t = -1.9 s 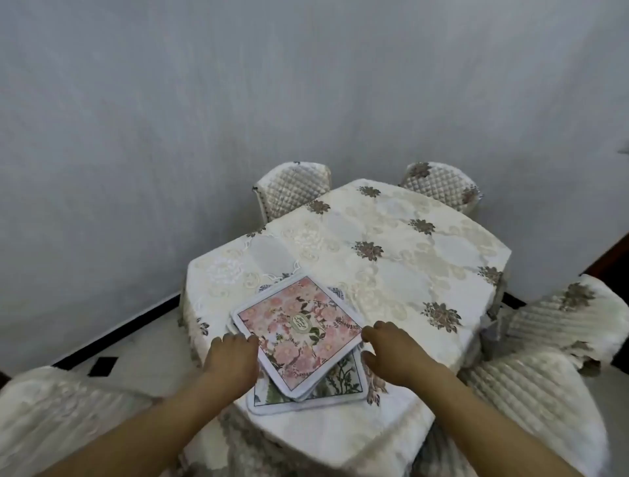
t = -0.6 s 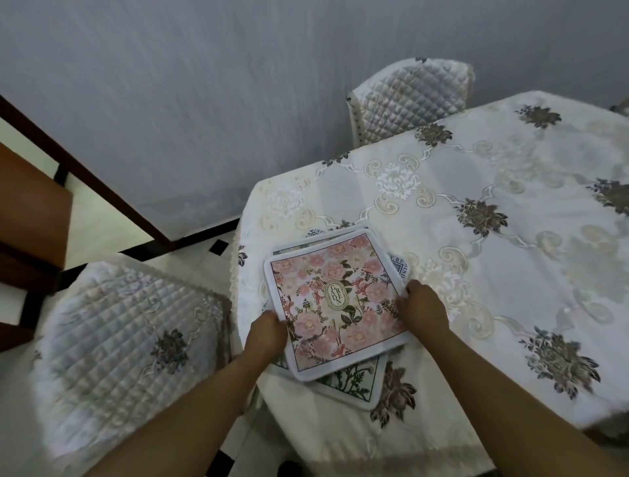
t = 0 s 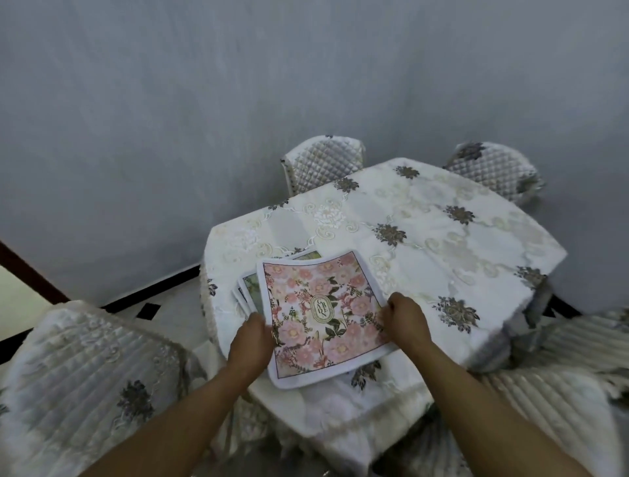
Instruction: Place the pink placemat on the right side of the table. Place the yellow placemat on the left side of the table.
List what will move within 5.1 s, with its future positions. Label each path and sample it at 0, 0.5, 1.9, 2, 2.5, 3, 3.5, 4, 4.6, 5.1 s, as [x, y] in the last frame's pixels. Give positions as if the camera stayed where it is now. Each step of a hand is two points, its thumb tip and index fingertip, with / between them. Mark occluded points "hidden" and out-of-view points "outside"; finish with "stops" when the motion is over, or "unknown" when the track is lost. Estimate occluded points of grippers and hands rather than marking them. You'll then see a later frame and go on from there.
pink floral placemat: [322, 310] [368, 311] [540, 258] [533, 247] [498, 246] [483, 258] stops
left hand: [267, 324]/[266, 330] [305, 319]/[305, 325] [515, 278]/[515, 285] [512, 264]/[510, 272] [483, 261]/[484, 268] [470, 278]/[464, 282] [482, 302]/[463, 302] [439, 421]/[416, 428] [343, 404]/[319, 403] [204, 450]/[184, 437]
right hand: [390, 307]/[393, 314] [453, 323]/[457, 333] [594, 253]/[607, 257] [584, 244]/[596, 246] [536, 239]/[542, 242] [523, 254]/[528, 254] [532, 246]/[531, 243] [511, 291]/[522, 290] [428, 297]/[433, 295] [330, 345]/[339, 340]

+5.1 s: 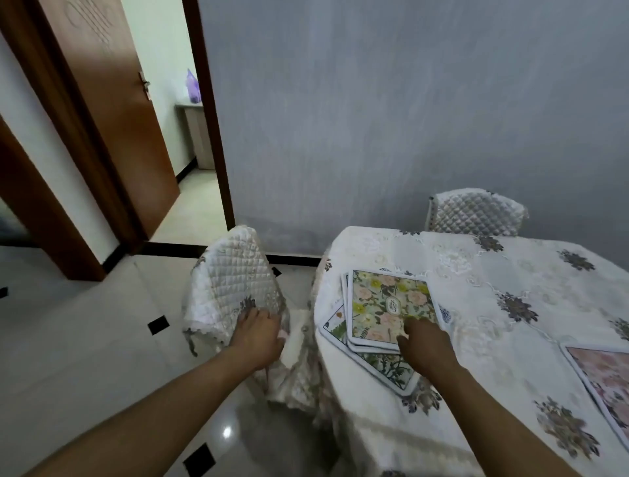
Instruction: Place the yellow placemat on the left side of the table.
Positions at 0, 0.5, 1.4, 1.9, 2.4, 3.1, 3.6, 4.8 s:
yellow-green floral placemat: [392, 306] [392, 306] [392, 306] [392, 306] [392, 306] [392, 306] [393, 308] [482, 240]
left hand: [283, 338]/[275, 325] [224, 274]/[219, 268] [182, 187]/[184, 186] [233, 167]/[234, 167] [299, 163]/[301, 165] [384, 218]/[392, 219] [427, 278]/[434, 278] [509, 216]/[505, 214]
right hand: [399, 335]/[408, 337] [299, 275]/[308, 274] [234, 208]/[241, 210] [271, 187]/[277, 190] [304, 200]/[307, 203] [348, 267]/[341, 263] [360, 285]/[349, 296] [451, 230]/[440, 222]

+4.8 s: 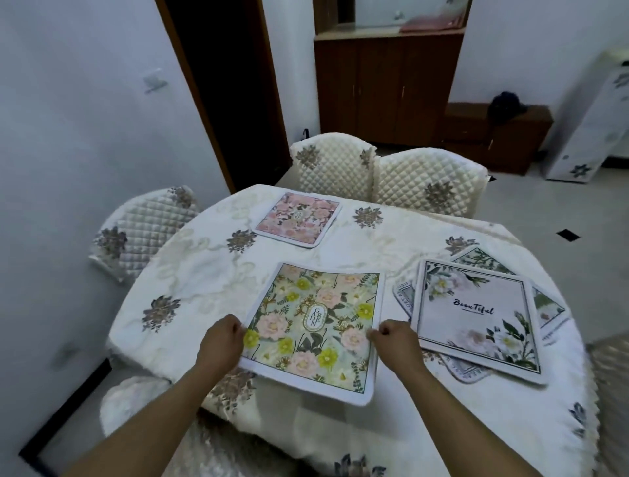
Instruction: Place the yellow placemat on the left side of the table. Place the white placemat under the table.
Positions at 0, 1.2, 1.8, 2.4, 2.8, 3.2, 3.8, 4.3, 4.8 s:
yellow-green floral placemat: [316, 318] [251, 335] [254, 336] [248, 332] stops
white placemat with corner flowers: [477, 310] [477, 310] [477, 310] [477, 310] [477, 310] [477, 310] [477, 310] [475, 308] [461, 306]
left hand: [240, 326]/[238, 335] [191, 333]/[188, 338] [188, 346]/[187, 346] [241, 334]/[241, 320] [344, 373]/[336, 357] [410, 378]/[399, 359] [421, 344]/[415, 326] [428, 305]/[416, 303] [413, 307]/[411, 311]
right hand: [369, 331]/[385, 344] [286, 357]/[284, 369] [284, 362]/[292, 360] [321, 377]/[336, 371] [462, 425]/[474, 414] [563, 444]/[573, 439] [569, 375]/[577, 375] [537, 330]/[548, 335] [521, 313]/[527, 321]

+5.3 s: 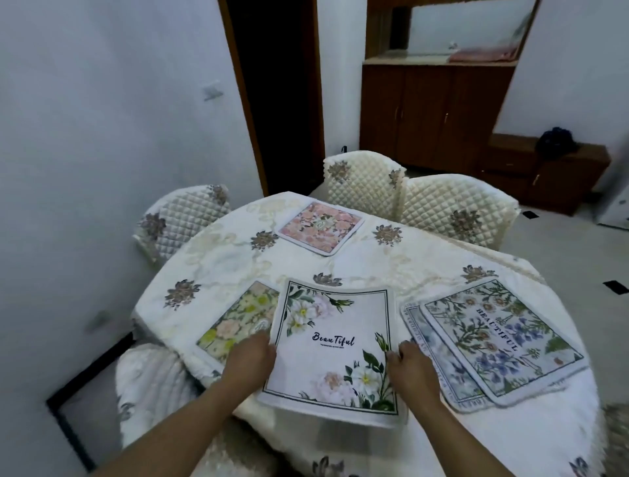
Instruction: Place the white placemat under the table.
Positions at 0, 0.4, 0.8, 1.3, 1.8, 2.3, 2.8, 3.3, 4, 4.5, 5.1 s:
white placemat with corner flowers: [333, 340] [276, 341] [224, 326] [191, 299] [184, 270] [171, 233] [202, 219] [213, 226] [224, 246] stops
left hand: [271, 343]/[265, 351] [207, 340]/[201, 349] [155, 329]/[145, 339] [135, 286]/[126, 294] [137, 262]/[124, 265] [137, 216]/[129, 218] [177, 195]/[179, 199] [216, 197]/[214, 196] [235, 216]/[233, 214] [231, 213]/[238, 214] [193, 229]/[203, 230]
right hand: [393, 352]/[398, 365] [336, 345]/[339, 361] [277, 323]/[280, 336] [228, 303]/[227, 316] [215, 269]/[213, 279] [186, 241]/[180, 249] [212, 234]/[202, 239] [187, 240]/[175, 240] [192, 255]/[188, 258] [181, 237]/[179, 245] [118, 260]/[119, 270]

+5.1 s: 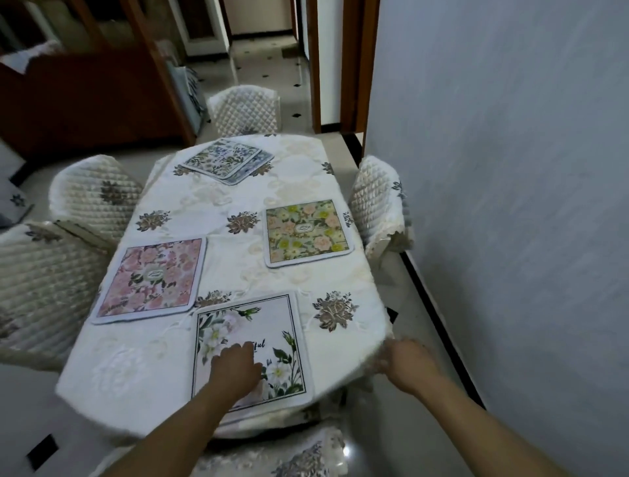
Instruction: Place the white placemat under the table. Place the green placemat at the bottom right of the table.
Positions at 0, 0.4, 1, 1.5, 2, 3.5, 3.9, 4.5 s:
left hand: [260, 361]/[250, 355] [295, 351]/[284, 347] [350, 255]/[338, 255] [364, 218]/[352, 220] [342, 188]/[333, 191] [323, 146]/[320, 151] [305, 137]/[300, 143] [249, 144]/[246, 150]
right hand: [383, 363]/[388, 353] [414, 320]/[414, 317] [433, 236]/[432, 234] [420, 192]/[415, 192] [382, 159]/[382, 158] [305, 129]/[302, 131] [301, 120]/[300, 121] [250, 132]/[253, 131]

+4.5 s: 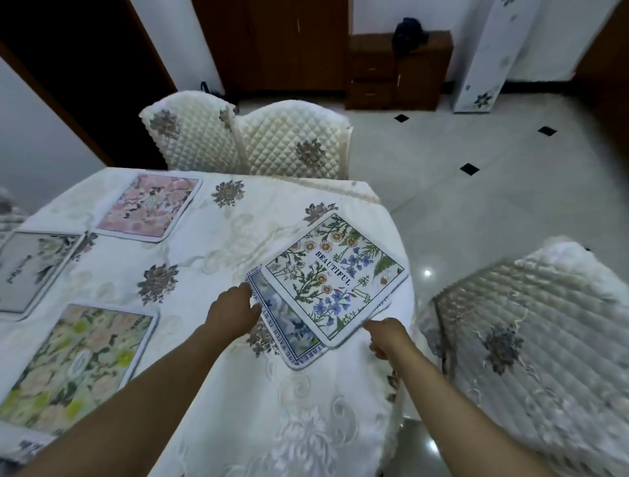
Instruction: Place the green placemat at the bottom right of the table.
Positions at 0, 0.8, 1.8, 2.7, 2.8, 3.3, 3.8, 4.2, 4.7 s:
green wildflower placemat: [334, 269] [334, 270] [279, 288] [211, 358] [209, 361] [214, 345] [336, 282] [377, 281] [365, 287]
blue floral placemat: [290, 323] [290, 323] [285, 363] [257, 426] [252, 431] [242, 393] stops
left hand: [258, 304]/[248, 296] [280, 264]/[266, 261] [220, 329]/[216, 339] [185, 440]/[171, 446] [180, 440]/[173, 447] [166, 422]/[168, 435] [359, 354]/[353, 374] [418, 343]/[425, 363] [393, 352]/[402, 361]
right hand: [363, 323]/[370, 334] [365, 315]/[364, 318] [334, 294]/[340, 298] [270, 337]/[274, 337] [268, 342]/[274, 343] [280, 310]/[286, 320] [391, 233]/[396, 238] [417, 226]/[418, 230] [395, 238]/[404, 242]

